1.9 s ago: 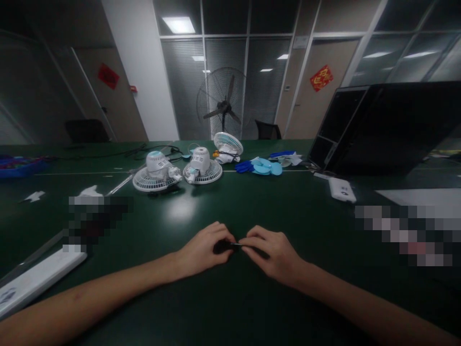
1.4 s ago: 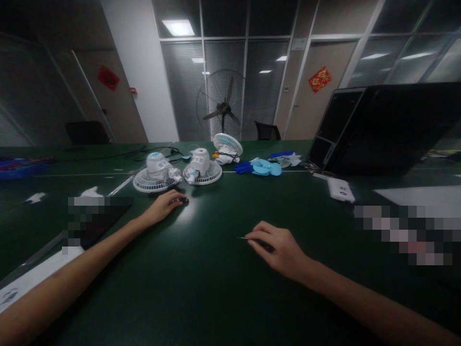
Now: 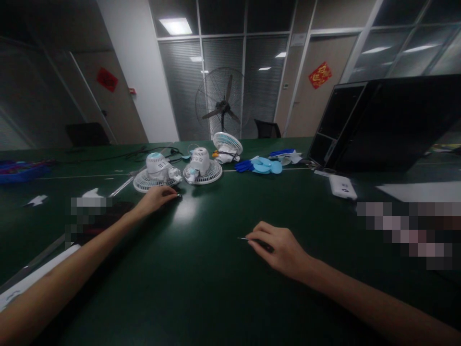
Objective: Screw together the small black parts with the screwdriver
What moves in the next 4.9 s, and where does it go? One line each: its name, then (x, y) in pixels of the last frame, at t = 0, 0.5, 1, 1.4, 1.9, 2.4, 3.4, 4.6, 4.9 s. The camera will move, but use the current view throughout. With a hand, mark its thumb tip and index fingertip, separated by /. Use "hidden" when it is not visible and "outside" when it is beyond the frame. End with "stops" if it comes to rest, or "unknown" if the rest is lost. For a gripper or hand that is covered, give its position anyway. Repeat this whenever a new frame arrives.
small black screwdriver: (258, 243) (256, 242) (252, 254) (249, 255) (250, 262) (249, 256) (252, 259) (250, 255) (249, 256)
small black part: (175, 196) (201, 216) (220, 250) (218, 250) (220, 252) (219, 252) (220, 265) (175, 190) (175, 191)
left hand: (178, 197)/(177, 196) (203, 220)/(205, 217) (228, 260)/(232, 254) (227, 260)/(230, 253) (228, 262)/(231, 254) (228, 264)/(231, 257) (223, 281)/(233, 261) (175, 190)/(174, 189) (175, 190)/(173, 191)
right hand: (253, 244)/(246, 240) (252, 245)/(244, 239) (247, 256)/(239, 254) (243, 257)/(235, 254) (243, 262)/(234, 259) (244, 256)/(235, 254) stops

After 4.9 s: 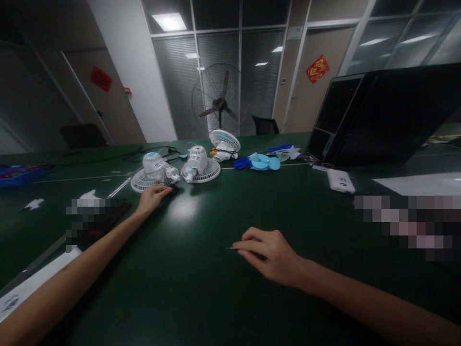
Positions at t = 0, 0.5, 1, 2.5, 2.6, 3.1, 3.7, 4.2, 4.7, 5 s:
small black screwdriver: (248, 253) (249, 252) (250, 245) (252, 251) (251, 251) (255, 238) (258, 233) stops
small black part: hidden hidden (211, 220) (220, 246) (220, 246) (220, 241) (201, 207) (174, 194) hidden hidden
left hand: (173, 190)/(171, 191) (178, 193)/(178, 195) (211, 223)/(219, 218) (226, 254)/(232, 247) (226, 255)/(232, 248) (222, 248)/(228, 238) (201, 213)/(207, 208) (170, 193)/(178, 188) (175, 196)/(178, 196) (173, 192)/(176, 191)
right hand: (243, 253)/(233, 248) (243, 253)/(234, 249) (245, 246)/(235, 241) (248, 251)/(241, 251) (248, 250)/(241, 251) (250, 237)/(245, 237) stops

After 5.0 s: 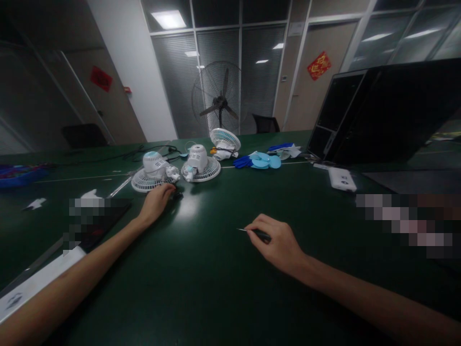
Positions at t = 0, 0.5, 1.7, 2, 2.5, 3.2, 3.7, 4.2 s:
small black screwdriver: (256, 234) (256, 234) (252, 246) (251, 248) (250, 249) (255, 236) stops
small black part: hidden (176, 196) (219, 242) (219, 243) (220, 243) (223, 247) (194, 205) (180, 198)
left hand: (173, 190)/(176, 189) (180, 193)/(179, 192) (225, 251)/(232, 234) (226, 252)/(233, 236) (226, 253)/(233, 234) (225, 255)/(235, 238) (196, 208)/(202, 202) (178, 196)/(181, 197)
right hand: (251, 233)/(246, 233) (250, 233)/(245, 232) (248, 247)/(241, 246) (244, 249)/(237, 248) (243, 251)/(235, 247) (248, 236)/(240, 233) stops

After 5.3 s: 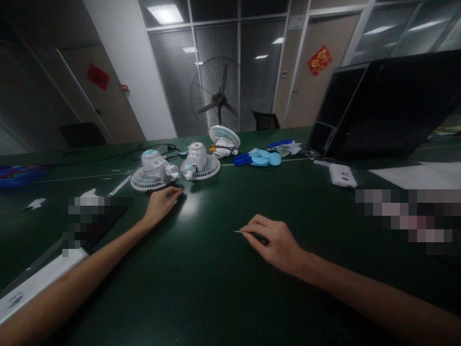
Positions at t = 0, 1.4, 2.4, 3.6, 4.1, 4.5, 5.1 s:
small black screwdriver: (254, 235) (248, 246) (247, 249) (251, 240) stops
small black part: (180, 196) (218, 240) (219, 243) (176, 194) (176, 194) (177, 195) hidden
left hand: (182, 193)/(182, 192) (226, 248)/(233, 229) (227, 255)/(235, 229) (177, 197)/(178, 184) (173, 198)/(173, 197) (170, 190)/(169, 189) (175, 194)/(178, 191)
right hand: (248, 236)/(239, 233) (241, 249)/(231, 243) (243, 251)/(234, 247) (245, 240)/(235, 234) stops

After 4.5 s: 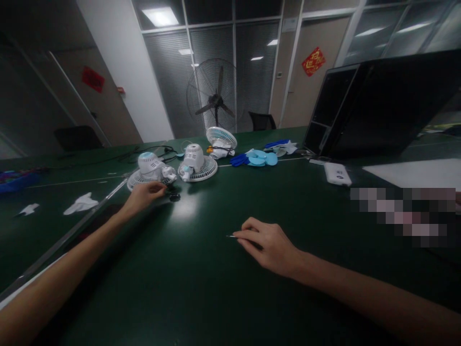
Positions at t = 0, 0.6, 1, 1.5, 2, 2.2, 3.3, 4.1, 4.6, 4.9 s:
small black part: hidden (173, 196) (174, 196) (174, 198) (209, 227) (214, 240) (215, 246) (168, 196) (168, 196) hidden
left hand: (167, 192)/(166, 191) (172, 196)/(175, 193) (172, 196)/(177, 194) (172, 196)/(177, 191) (211, 233)/(217, 220) (222, 247)/(229, 232) (216, 252)/(229, 234) (166, 201)/(163, 197) (165, 198)/(162, 198) (173, 195)/(170, 194)

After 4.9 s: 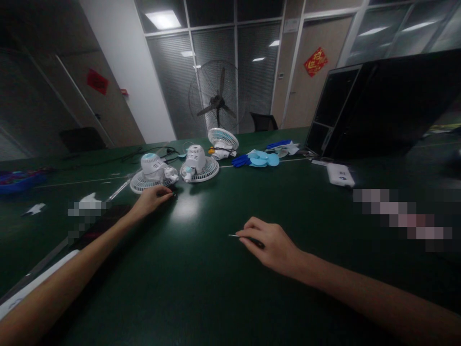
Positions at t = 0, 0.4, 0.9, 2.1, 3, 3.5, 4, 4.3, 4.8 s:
small black part: (171, 195) (171, 195) (211, 232) (198, 215) (164, 193) hidden hidden hidden hidden
small black part: hidden hidden hidden hidden hidden (166, 195) (175, 200) (214, 240) (217, 245)
left hand: (175, 196)/(172, 195) (173, 196)/(172, 195) (216, 236)/(220, 231) (195, 219)/(203, 215) (162, 195)/(159, 195) (168, 195)/(166, 196) (180, 202)/(181, 202) (222, 245)/(225, 240) (225, 253)/(228, 245)
right hand: (244, 242)/(235, 235) (244, 241)/(235, 236) (243, 245)/(234, 240) (242, 248)/(233, 242) (243, 248)/(234, 243) (242, 248)/(234, 242) (242, 248)/(234, 243) (244, 245)/(236, 242) (241, 250)/(233, 247)

